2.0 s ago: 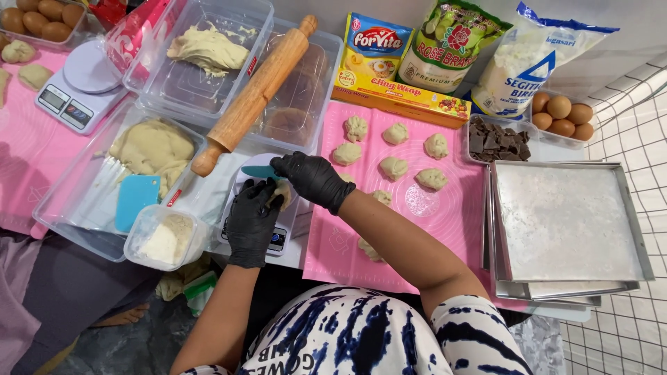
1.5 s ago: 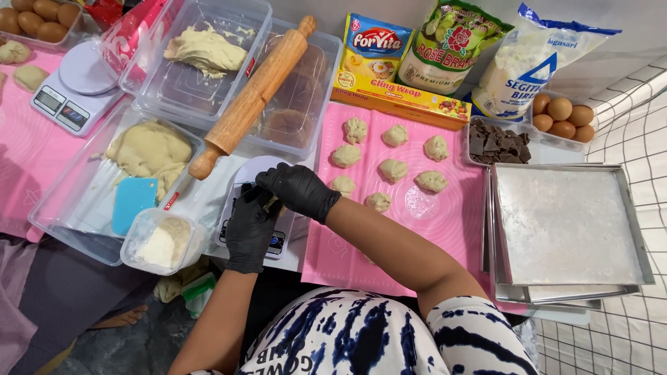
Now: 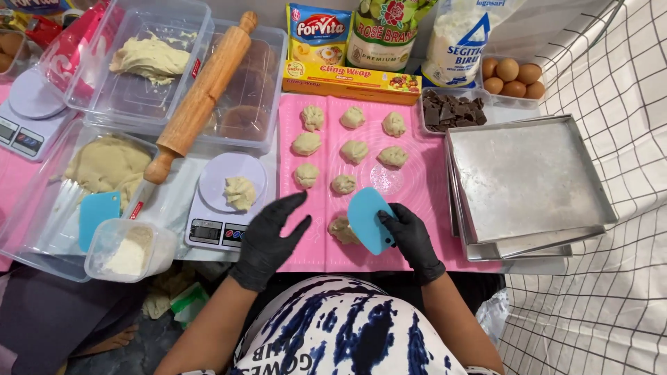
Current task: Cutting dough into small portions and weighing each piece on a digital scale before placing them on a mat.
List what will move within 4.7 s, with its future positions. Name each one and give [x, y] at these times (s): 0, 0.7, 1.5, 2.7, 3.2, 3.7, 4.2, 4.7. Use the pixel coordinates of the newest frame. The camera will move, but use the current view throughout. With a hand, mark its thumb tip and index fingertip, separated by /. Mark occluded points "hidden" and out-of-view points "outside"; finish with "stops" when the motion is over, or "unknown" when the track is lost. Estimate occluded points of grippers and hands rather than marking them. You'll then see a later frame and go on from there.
blue plastic dough scraper: [370, 220] [368, 228] [406, 217] [413, 223] [413, 223] [413, 223] [404, 216] [410, 220]
left hand: [311, 218]/[307, 195] [350, 237]/[349, 229] [340, 235]/[339, 215] [309, 172]/[293, 151] [318, 171]/[299, 145] [312, 188]/[333, 160] [273, 200]/[286, 166] [301, 219]/[306, 193]
right hand: [377, 213]/[381, 209] [380, 218]/[383, 216] [419, 220]/[422, 198] [322, 258]/[328, 245] [323, 255]/[320, 250] [316, 259]/[313, 251] [396, 223]/[406, 203] [335, 248]/[331, 216]

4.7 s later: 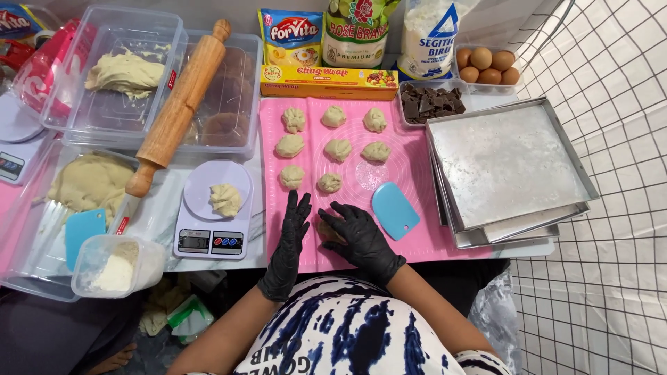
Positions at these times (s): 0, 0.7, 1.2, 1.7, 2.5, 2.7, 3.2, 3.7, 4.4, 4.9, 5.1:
small dough portion: [329, 232] [329, 237] [331, 242] [333, 247] [333, 249] [332, 250] [330, 247] [333, 249] stops
left hand: [285, 218]/[290, 192] [293, 215]/[292, 195] [293, 215]/[291, 195] [308, 223]/[299, 199] [277, 231]/[276, 208] [273, 223]/[277, 206] [269, 227]/[269, 201] [274, 153]/[263, 142] [282, 123]/[275, 121] [279, 121]/[272, 126] [277, 127]/[272, 122]
right hand: [323, 244]/[317, 213] [321, 243]/[317, 228] [328, 256]/[321, 248] [327, 253]/[321, 237] [329, 255]/[321, 242] stops

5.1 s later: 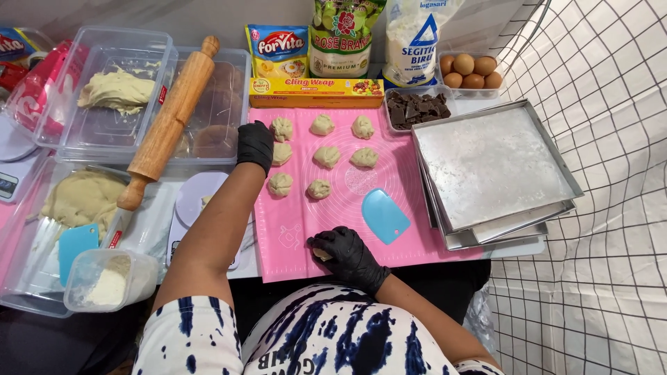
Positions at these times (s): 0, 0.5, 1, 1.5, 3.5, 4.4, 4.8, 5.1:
small dough portion: [321, 253] [338, 236] [338, 241] [348, 233] [341, 247] [352, 255] [352, 255] [331, 227]
left hand: [266, 136]/[261, 131] [293, 231]/[298, 213] [300, 274]/[313, 246] [286, 277]/[290, 269] [302, 208]/[322, 187] [360, 268]/[358, 221] [355, 265]/[362, 243] [338, 232]/[334, 209]
right hand: [313, 257]/[309, 247] [321, 239]/[327, 221] [323, 245]/[330, 226] [338, 233]/[341, 214] [320, 236]/[320, 226] [370, 212]/[372, 191] [369, 224]/[386, 190] [369, 236]/[387, 185]

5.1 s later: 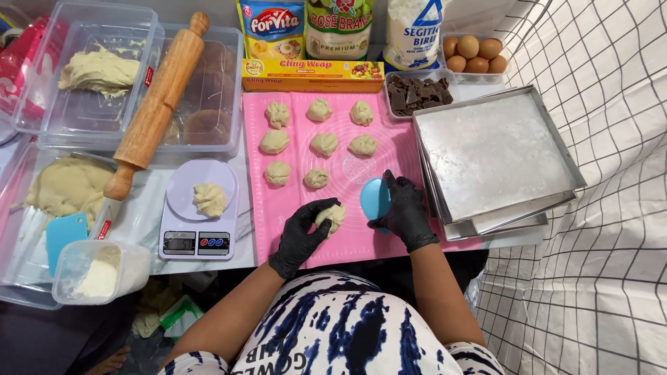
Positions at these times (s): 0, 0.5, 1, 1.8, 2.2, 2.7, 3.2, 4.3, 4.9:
blue plastic dough scraper: [377, 203] [379, 203] [379, 204] [359, 193] [343, 196] [329, 195] [347, 193] [347, 215] [377, 198]
left hand: [338, 223]/[334, 199] [339, 230]/[332, 201] [339, 229]/[343, 209] [340, 230]/[341, 205] [340, 229]/[343, 209] [340, 227]/[342, 209] [341, 228]/[343, 210] [330, 230]/[325, 210] [221, 204]/[215, 184]
right hand: [369, 226]/[387, 173] [368, 228]/[388, 174] [369, 222]/[393, 169] [362, 198]/[368, 177] [350, 204]/[347, 180] [338, 208]/[332, 186] [351, 199]/[357, 182] [349, 205]/[361, 191] [379, 189]/[394, 183]

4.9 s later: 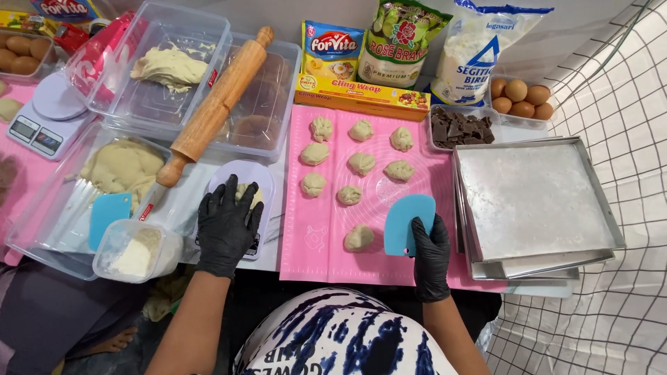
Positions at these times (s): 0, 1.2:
left hand: [258, 205]/[256, 185] [160, 204]/[163, 169]
right hand: [413, 215]/[426, 211] [428, 214]/[430, 205]

